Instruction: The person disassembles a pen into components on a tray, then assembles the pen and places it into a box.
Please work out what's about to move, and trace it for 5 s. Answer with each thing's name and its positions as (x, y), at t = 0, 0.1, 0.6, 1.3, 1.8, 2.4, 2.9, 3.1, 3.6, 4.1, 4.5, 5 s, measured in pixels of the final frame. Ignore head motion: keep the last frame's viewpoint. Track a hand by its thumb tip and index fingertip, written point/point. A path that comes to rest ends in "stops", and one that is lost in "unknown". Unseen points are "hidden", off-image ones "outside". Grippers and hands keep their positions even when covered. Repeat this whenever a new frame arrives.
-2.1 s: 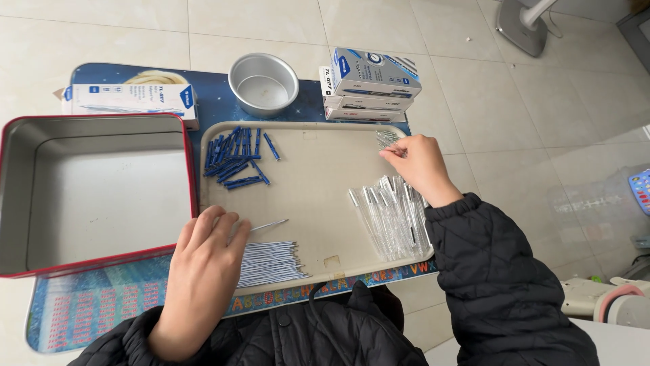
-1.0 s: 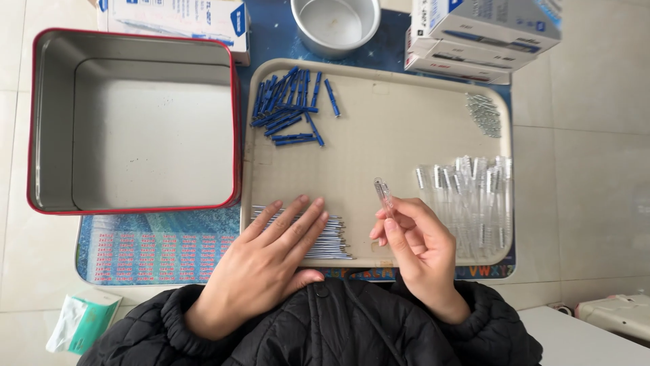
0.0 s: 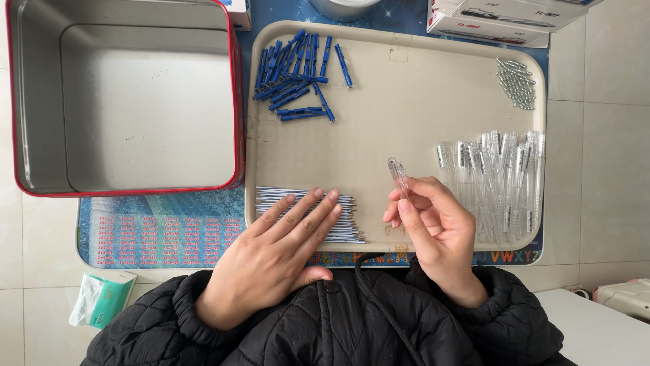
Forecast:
clear pen barrel: (400, 181) (399, 180) (381, 175) (368, 209) (376, 195) (419, 195) (419, 195) (419, 195) (419, 195) (419, 195) (404, 198) (408, 217)
thin ink refill: hidden hidden hidden hidden (287, 196) (324, 222) (336, 227) (378, 241) (380, 242) (368, 241) (339, 207) (341, 210)
small metal spring: hidden hidden hidden hidden hidden hidden hidden (443, 245) (427, 250) (400, 246) (370, 206) (370, 212)
left hand: (336, 280)/(341, 210) (336, 282)/(337, 208) (295, 228)/(301, 204) (276, 222)/(280, 219) (255, 211)/(254, 210) (294, 218)/(289, 224) (300, 230)/(300, 226) (329, 247)/(341, 234) (333, 247)/(346, 236) (335, 247)/(344, 235) (294, 214)/(314, 205) (292, 211)/(312, 203)
right hand: (402, 203)/(395, 186) (402, 203)/(395, 186) (386, 204)/(381, 186) (372, 221)/(370, 202) (375, 227)/(384, 207) (485, 128)/(484, 127) (507, 167)/(496, 175) (448, 249)/(440, 244) (435, 258)/(426, 249) (430, 232)/(420, 210) (411, 205)/(415, 205) (414, 220)/(421, 222)

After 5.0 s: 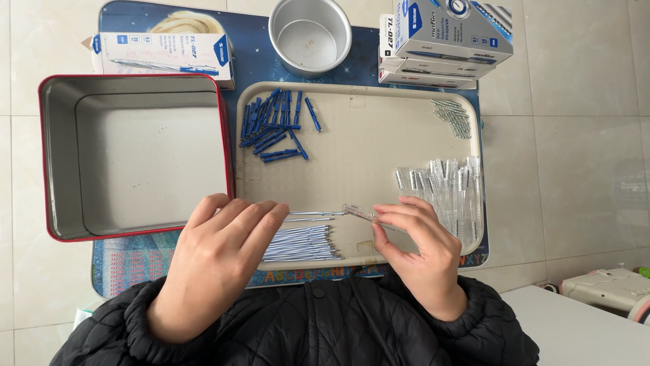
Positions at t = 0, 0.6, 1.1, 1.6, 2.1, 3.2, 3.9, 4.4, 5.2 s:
clear pen barrel: (371, 217) (356, 226) (388, 222) (366, 219) (363, 223) (351, 238) (177, 156) (172, 141) (169, 145)
thin ink refill: (307, 213) (331, 226) hidden hidden hidden hidden hidden hidden hidden
blue pen plunger: (278, 154) (278, 154) (283, 153) (327, 216) (327, 227) (341, 239) (164, 177) (169, 170) (164, 179)
left hand: (262, 217)/(280, 209) (327, 245)/(348, 213) (258, 166)/(269, 179) (304, 233)/(304, 226) (300, 231)/(305, 232) (321, 235)/(326, 227) (148, 189)/(144, 209) (167, 189)/(154, 186) (249, 222)/(266, 225)
right hand: (376, 219)/(381, 220) (368, 232)/(370, 216) (384, 226)/(384, 217) (372, 225)/(369, 211) (371, 227)/(366, 213) (364, 238)/(358, 231) (379, 219)/(384, 197) (405, 199)/(408, 194) (444, 131)/(447, 122)

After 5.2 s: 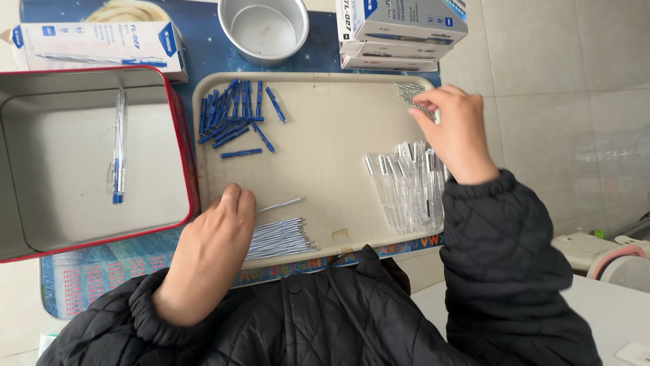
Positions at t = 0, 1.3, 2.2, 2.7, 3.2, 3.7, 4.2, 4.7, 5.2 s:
clear pen barrel: hidden (374, 178) (374, 178) (371, 179) (350, 206) (345, 209) (358, 224) (346, 223) (340, 220)
thin ink refill: (274, 206) (316, 210) (322, 235) (314, 226) (284, 207) (294, 209) hidden hidden hidden
blue pen plunger: (241, 154) (241, 154) (241, 154) (241, 154) (241, 154) (241, 154) (242, 151) (267, 180) (306, 226)
small metal spring: hidden (369, 225) (340, 236) (338, 226) (310, 205) hidden hidden hidden hidden
left hand: (221, 220)/(240, 222) (269, 230)/(289, 209) (288, 241)/(303, 224) (270, 229)/(280, 223) (238, 215)/(255, 208) (247, 215)/(260, 205) (218, 185)/(232, 174) (234, 195)/(249, 193) (272, 239)/(283, 227)
right hand: (411, 112)/(413, 103) (372, 226)/(368, 220) (345, 240)/(341, 231) (372, 190)/(377, 191) (358, 211)/(361, 210) (358, 207)/(359, 209) (360, 221)/(367, 221) (351, 223)/(355, 223) (346, 224)/(349, 218)

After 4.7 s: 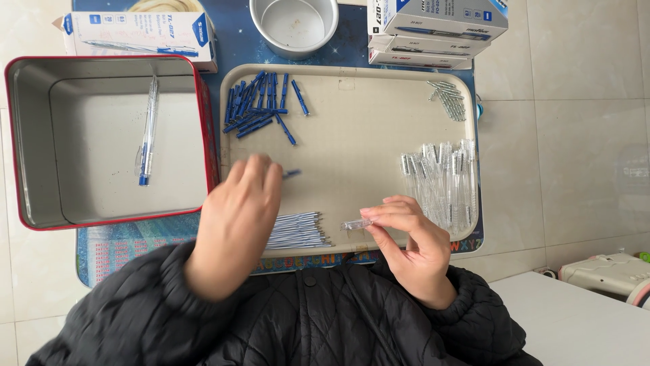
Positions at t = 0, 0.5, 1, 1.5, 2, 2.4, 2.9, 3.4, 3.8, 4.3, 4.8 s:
clear pen barrel: (364, 224) (356, 221) (352, 227) (352, 227) (139, 130) (170, 124) (178, 125) stops
blue pen plunger: (287, 174) (322, 224) (326, 228) (341, 228) (124, 158) (161, 150) (176, 158) stops
left hand: (255, 187)/(269, 186) (288, 234)/(300, 223) (304, 237)/(307, 225) (328, 251)/(325, 226) (123, 169)/(116, 185) (155, 172)/(154, 178) (260, 228)/(271, 225) (274, 216)/(268, 221) (279, 206)/(268, 214) (277, 211)/(265, 217) (277, 213)/(267, 219)
right hand: (369, 224)/(373, 224) (364, 225)/(367, 219) (360, 230)/(363, 226) (365, 232)/(361, 224) (397, 212)/(408, 191) (430, 193)/(435, 185) (473, 174)/(471, 170) (431, 161)/(436, 169) (458, 140)/(458, 141) (445, 119)/(445, 121) (447, 114)/(453, 119)

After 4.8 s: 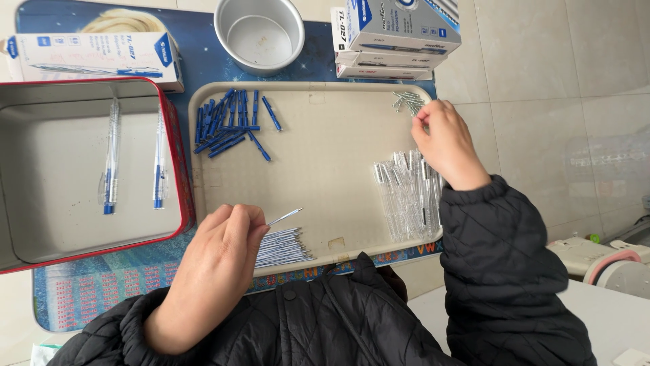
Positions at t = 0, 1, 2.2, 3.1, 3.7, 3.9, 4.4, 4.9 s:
clear pen barrel: hidden hidden hidden (357, 188) (344, 204) (334, 208) (371, 205) (366, 206)
thin ink refill: (280, 218) hidden (353, 240) (308, 215) (301, 204) (310, 208) hidden hidden
blue pen plunger: (259, 146) (259, 146) (259, 146) (259, 146) (259, 146) (259, 146) (261, 121) (267, 164)
small metal spring: hidden hidden (360, 240) (322, 215) hidden hidden hidden hidden
left hand: (262, 229)/(252, 235) (267, 357)/(291, 334) (324, 247)/(340, 234) (275, 223)/(286, 215) (262, 207)/(280, 202) (293, 218)/(298, 205) (254, 158)/(278, 127) (244, 196)/(257, 195)
right hand: (417, 121)/(422, 126) (425, 171)/(429, 167) (360, 247)/(361, 237) (363, 199)/(356, 189) (364, 208)/(347, 196) (354, 214)/(337, 196) (370, 212)/(365, 196) (363, 213)/(360, 200)

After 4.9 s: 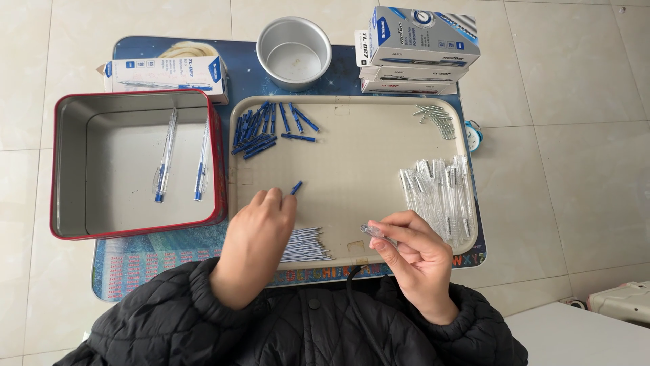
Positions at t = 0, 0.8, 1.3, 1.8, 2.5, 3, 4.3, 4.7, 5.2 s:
clear pen barrel: (380, 235) (351, 239) (354, 236) (347, 236) (179, 155) (188, 152) stops
blue pen plunger: (292, 192) (320, 235) (336, 229) (337, 232) (166, 175) (186, 180) stops
left hand: (270, 221)/(281, 220) (301, 233)/(306, 230) (323, 242)/(320, 226) (327, 247)/(321, 218) (150, 194)/(153, 198) (186, 189)/(183, 188) (284, 230)/(276, 232) (283, 233)/(277, 235) (299, 250)/(310, 225)
right hand: (377, 242)/(374, 229) (355, 246)/(353, 227) (357, 243)/(354, 226) (358, 243)/(353, 232) (385, 228)/(403, 192) (393, 226)/(405, 199) (448, 133)/(445, 133) (441, 132)/(442, 135) (424, 180)/(410, 173)

